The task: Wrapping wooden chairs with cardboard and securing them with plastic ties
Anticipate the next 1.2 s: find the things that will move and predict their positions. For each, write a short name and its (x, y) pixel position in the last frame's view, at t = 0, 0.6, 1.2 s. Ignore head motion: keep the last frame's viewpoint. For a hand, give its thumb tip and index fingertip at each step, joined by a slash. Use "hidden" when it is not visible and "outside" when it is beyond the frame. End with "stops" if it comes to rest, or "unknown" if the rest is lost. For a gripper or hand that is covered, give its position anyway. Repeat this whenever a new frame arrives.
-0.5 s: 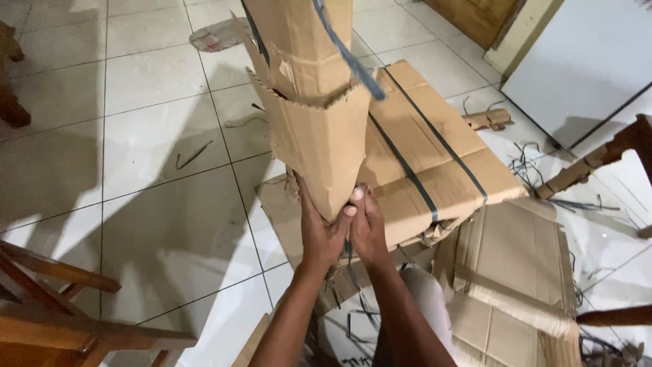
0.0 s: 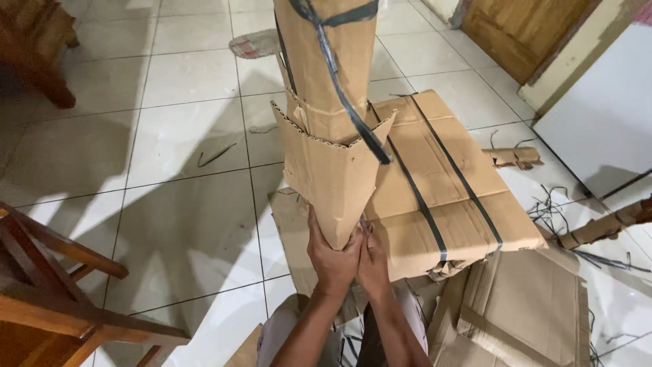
cardboard wrapping sleeve: (334, 181) (318, 173) (322, 172)
dark plastic tie strip: (367, 226) (381, 215) (355, 203)
left hand: (357, 228)/(310, 201) (345, 224)/(314, 199) (349, 219)/(323, 198)
right hand: (362, 233)/(349, 224) (375, 235)/(370, 219) (354, 229)/(349, 221)

